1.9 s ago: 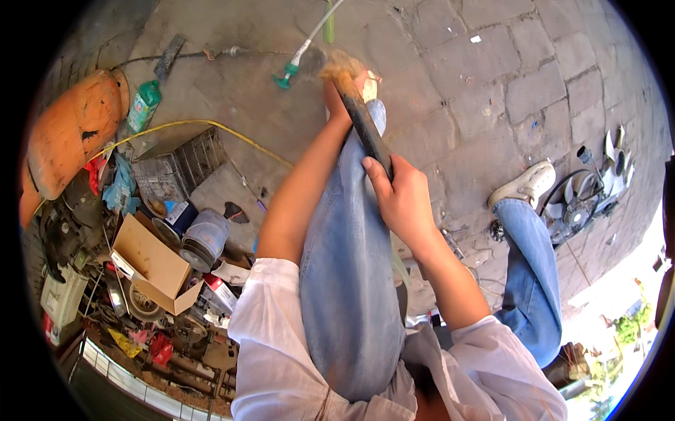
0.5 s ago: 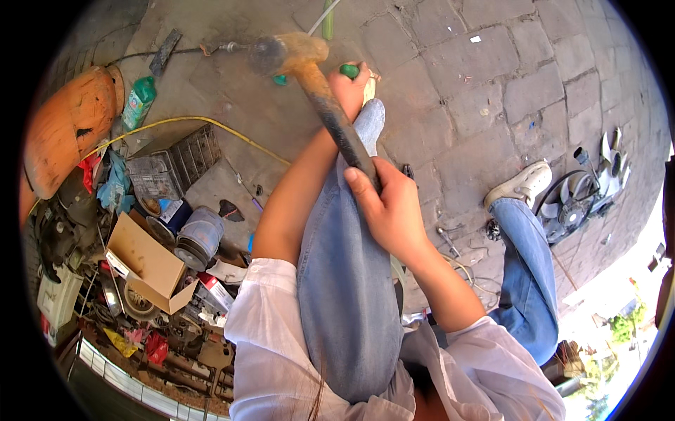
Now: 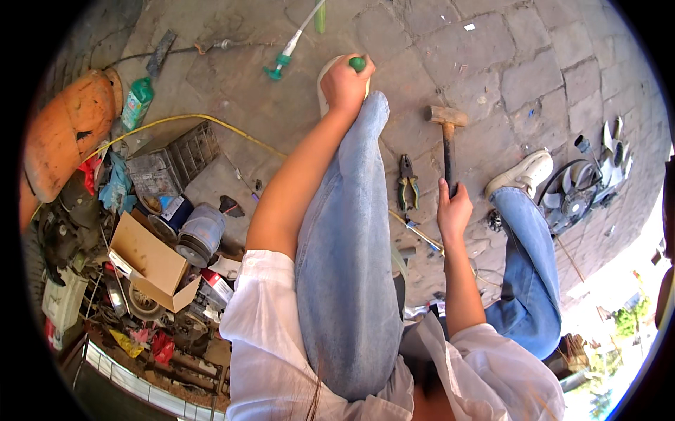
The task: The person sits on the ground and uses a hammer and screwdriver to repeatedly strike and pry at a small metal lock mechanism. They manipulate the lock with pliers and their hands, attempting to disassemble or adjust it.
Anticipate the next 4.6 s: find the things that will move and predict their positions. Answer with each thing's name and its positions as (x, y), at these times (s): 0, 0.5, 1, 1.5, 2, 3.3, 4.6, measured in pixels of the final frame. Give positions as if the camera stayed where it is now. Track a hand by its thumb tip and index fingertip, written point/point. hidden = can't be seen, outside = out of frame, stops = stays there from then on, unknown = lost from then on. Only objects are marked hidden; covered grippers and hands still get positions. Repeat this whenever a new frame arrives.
green-handled screwdriver: (358, 64) (344, 65) hidden hidden hidden hidden hidden
left hand: (370, 59)/(364, 67) (359, 62)/(355, 61) (360, 80)/(356, 69) (347, 69)/(336, 53) (361, 71)/(354, 57) (355, 79)/(355, 68) (358, 104)/(347, 92)
right hand: (441, 178)/(449, 192) (347, 75)/(363, 68) (324, 71)/(329, 70) (346, 77)/(351, 75) (392, 94)/(395, 92) (362, 112)/(365, 113) (349, 103)/(355, 103)

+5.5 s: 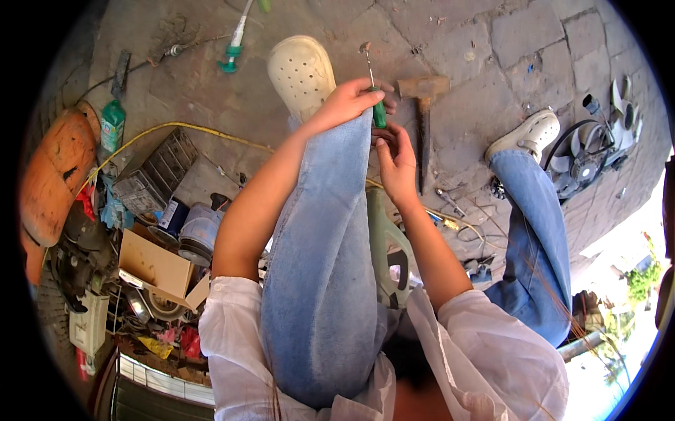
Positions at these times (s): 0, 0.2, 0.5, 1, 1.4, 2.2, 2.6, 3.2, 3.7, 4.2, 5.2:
rusty hammer with black handle: (424, 121) (424, 121) (424, 121) (424, 121) (424, 121) (422, 122) (403, 109) (350, 84) (344, 74) (355, 75) (394, 90)
green-handled screwdriver: (377, 100) (373, 96) (368, 90) (360, 93) (362, 82) hidden hidden hidden hidden hidden hidden
green and yellow pliers: (384, 138) (395, 153) (396, 155) (394, 147) (382, 139) (370, 133) stops
left hand: (382, 93)/(390, 92) (376, 82)/(381, 85) (370, 79)/(380, 81) (371, 77)/(372, 92) (375, 80)/(376, 91) (335, 42)/(318, 44) outside/(334, 8) outside/(337, 7) outside/(338, 11) outside/(332, 7) (362, 15)/(362, 17)
right hand: (383, 142)/(386, 130) (396, 167)/(410, 163) (391, 180)/(407, 173) (385, 175)/(403, 162) (375, 164)/(393, 149) (417, 157)/(411, 156) (413, 135)/(411, 155) (399, 120)/(391, 134) (395, 107)/(391, 124) (400, 104)/(395, 127) (416, 114)/(412, 131)

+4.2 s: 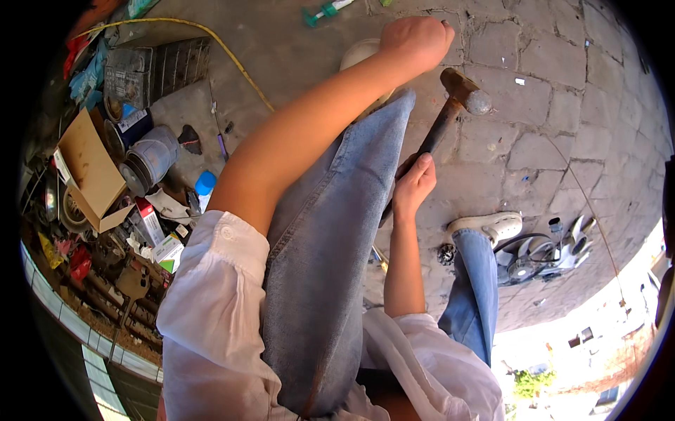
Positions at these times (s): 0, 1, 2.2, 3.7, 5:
rusty hammer with black handle: (446, 118) (451, 142) (458, 149) (468, 153) (433, 140)
green-handled screwdriver: hidden hidden hidden (442, 117) (434, 71)
small metal lock mechanism: hidden hidden hidden (436, 136) (420, 94)
left hand: (448, 29)/(432, 44) (450, 68)/(447, 68) (453, 93)/(449, 82) (455, 104)/(453, 96) (436, 77)/(425, 60)
right hand: (425, 151)/(406, 165) (430, 166)/(414, 176) (445, 179)/(424, 189) (450, 180)/(425, 188) (421, 169)/(412, 182)

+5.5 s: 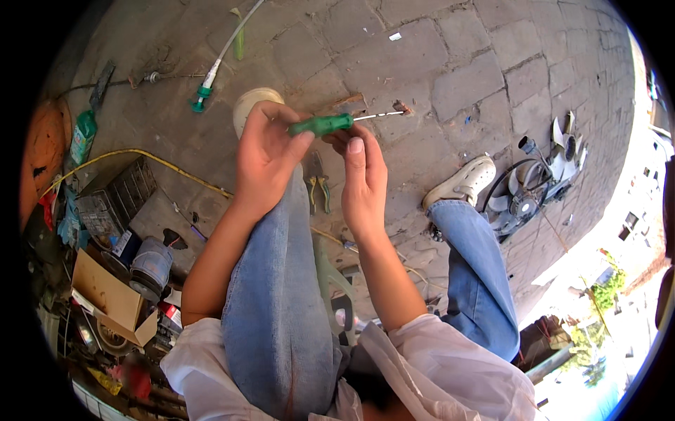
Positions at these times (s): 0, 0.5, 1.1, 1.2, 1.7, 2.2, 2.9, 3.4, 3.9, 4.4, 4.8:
green-handled screwdriver: (340, 122) (348, 190) (343, 251) (332, 264) (345, 271) (356, 277) (344, 301) (355, 307) hidden hidden hidden
small metal lock mechanism: (402, 107) (316, 114) (286, 197) (277, 214) (271, 243) (298, 229) (292, 256) (317, 284) (354, 314) (355, 314) (357, 301)
left hand: (308, 136)/(297, 117) (329, 143)/(320, 109) (290, 219)/(285, 203) (280, 231)/(280, 212) (274, 295)/(308, 226) (310, 252)/(300, 240) (294, 280)/(297, 259) (324, 324)/(318, 284) (352, 340)/(345, 309) (353, 345)/(336, 305) (362, 332)/(335, 295)
right hand: (354, 142)/(347, 130) (333, 200)/(334, 182) (336, 264)/(321, 248) (343, 269)/(310, 270) (333, 287)/(312, 278) (336, 277)/(341, 253) (326, 303)/(326, 279) (343, 309)/(341, 292) (369, 302)/(346, 300) (368, 297)/(353, 287) (377, 304)/(345, 304)

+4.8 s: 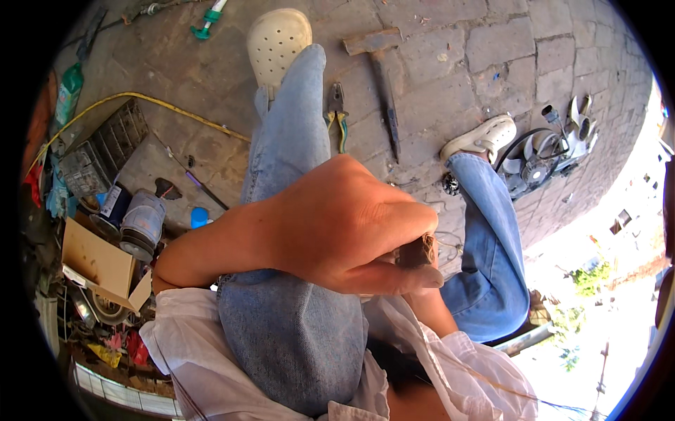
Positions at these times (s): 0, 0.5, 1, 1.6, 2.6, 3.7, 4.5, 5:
green-handled screwdriver: hidden (429, 241) (429, 258) (434, 255) (432, 248) (421, 208) (422, 387) outside
small metal lock mechanism: (420, 250) (426, 202) (424, 209) (434, 208) (439, 210) (405, 133) outside outside
left hand: (425, 289)/(391, 244) (442, 243)/(402, 209) (441, 244)/(401, 217) (447, 235)/(410, 214) (459, 239)/(423, 214) (426, 127)/(407, 167) outside/(415, 413) outside
right hand: (423, 255)/(378, 255) (416, 247)/(419, 235) (457, 247)/(414, 269) (451, 255)/(419, 270) (447, 262)/(406, 247) (414, 220)/(405, 203) (415, 406)/(403, 386) outside

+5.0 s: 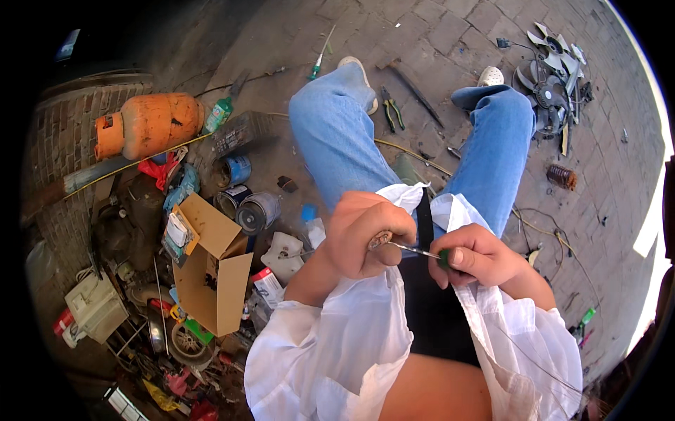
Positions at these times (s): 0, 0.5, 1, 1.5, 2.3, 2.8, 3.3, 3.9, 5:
green-handled screwdriver: (441, 257) (472, 292) (464, 288) (517, 240) (485, 240) (464, 275) (504, 260) (499, 260) (465, 261)
small metal lock mechanism: (380, 240) (430, 275) (330, 187) (438, 250) (443, 263) (444, 259) (427, 238) (425, 235) (450, 253)
left hand: (403, 253)/(403, 231) (449, 295)/(443, 268) (307, 204)/(371, 195) (455, 249)/(461, 239) (451, 266)/(457, 245) (444, 259)/(457, 241) (438, 243)/(445, 242) (419, 228)/(424, 215) (439, 251)/(453, 229)
right hand: (445, 253)/(440, 276) (480, 282)/(471, 315) (473, 276)/(464, 303) (483, 258)/(493, 235) (463, 263)/(462, 256) (455, 267)/(464, 250) (491, 270)/(499, 251) (490, 273)/(494, 255) (460, 264)/(465, 246)

